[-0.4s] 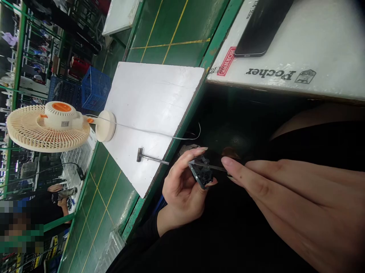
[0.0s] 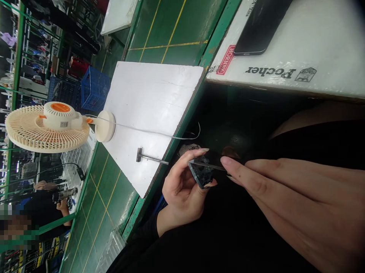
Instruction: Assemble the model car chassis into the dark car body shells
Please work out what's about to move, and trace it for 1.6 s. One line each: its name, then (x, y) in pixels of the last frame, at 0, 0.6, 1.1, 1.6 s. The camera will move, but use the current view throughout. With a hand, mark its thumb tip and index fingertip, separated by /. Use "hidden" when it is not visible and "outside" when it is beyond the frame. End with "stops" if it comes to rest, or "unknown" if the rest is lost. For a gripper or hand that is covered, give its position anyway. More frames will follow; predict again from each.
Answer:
right hand: (259, 208)/(229, 177) (259, 210)/(234, 176) (259, 209)/(235, 169) (255, 211)/(233, 180)

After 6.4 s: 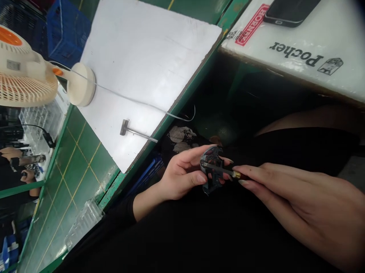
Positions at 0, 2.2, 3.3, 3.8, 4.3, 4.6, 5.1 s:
dark blue-grey model car body shell: (212, 170) (206, 172) (214, 177) (215, 174) (211, 172) stops
left hand: (209, 178)/(215, 148) (206, 188)/(211, 150) (212, 187)/(228, 168) (219, 185)/(228, 188) (215, 181)/(226, 182) stops

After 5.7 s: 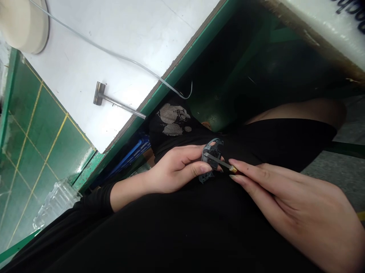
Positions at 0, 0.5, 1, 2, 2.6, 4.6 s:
left hand: (215, 169)/(223, 170) (216, 170)/(222, 170) (215, 171)/(227, 170) (216, 170)/(226, 167) (217, 169)/(227, 166) (216, 169)/(231, 166)
right hand: (242, 176)/(228, 164) (242, 178)/(228, 167) (243, 175)/(226, 166) (239, 172)/(220, 166) stops

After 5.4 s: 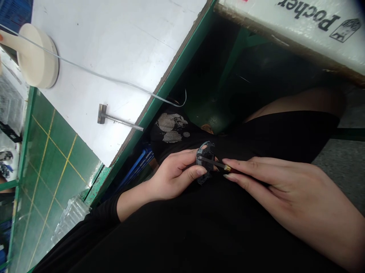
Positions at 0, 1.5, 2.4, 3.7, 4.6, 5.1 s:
dark blue-grey model car body shell: (205, 162) (211, 128) (205, 159) (210, 156) (213, 157) (211, 151)
scraper tool with reddish wooden handle: (232, 169) outside outside outside stops
left hand: (210, 172)/(221, 168) (181, 123)/(219, 100) (156, 139)/(236, 117) (213, 156)/(213, 131) (218, 167)/(218, 133) (212, 146)/(211, 124)
right hand: (236, 172)/(219, 164) (354, 32)/(353, 17) (338, 39)/(346, 16) (217, 142)/(217, 152) (222, 138)/(230, 154) (228, 127)/(222, 146)

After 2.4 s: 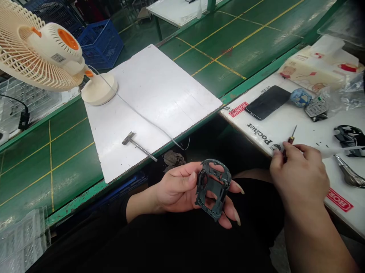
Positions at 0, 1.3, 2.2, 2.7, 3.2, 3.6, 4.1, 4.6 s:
dark blue-grey model car body shell: (213, 190) (205, 196) (208, 198) (206, 192) (210, 194) (211, 193) (215, 199) (215, 195)
left hand: (195, 174)/(226, 175) (207, 197)/(209, 178) (210, 206)/(213, 181) (208, 189)/(208, 173) (212, 189)/(214, 173) (214, 188)/(214, 172) (215, 191)/(220, 176) (216, 188)/(220, 172)
right hand: (275, 149)/(278, 140) (212, 186)/(209, 195) (216, 185)/(218, 200) (220, 178)/(214, 191) (216, 191)/(213, 200) (216, 191)/(212, 199) (226, 194)/(223, 189) (225, 191)/(222, 186)

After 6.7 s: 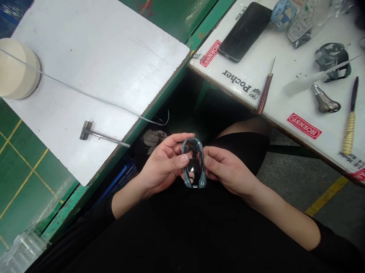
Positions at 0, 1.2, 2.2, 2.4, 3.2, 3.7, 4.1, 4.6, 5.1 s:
dark blue-grey model car body shell: (194, 163) (200, 170) (204, 159) (202, 161) (203, 168) (198, 163) (194, 167) (192, 169) (192, 165)
left hand: (191, 157)/(193, 137) (198, 165)/(205, 140) (202, 179)/(202, 151) (200, 179)/(199, 149) (198, 181)/(199, 157) (204, 189)/(204, 147) (196, 168)/(191, 153) (195, 171)/(189, 155) (191, 158)/(189, 150)
right hand: (202, 157)/(205, 168) (203, 170)/(199, 151) (192, 173)/(209, 143) (192, 172)/(201, 150) (191, 179)/(198, 160) (203, 164)/(203, 150) (199, 159)/(199, 164) (198, 159)/(203, 171) (198, 162)/(196, 159)

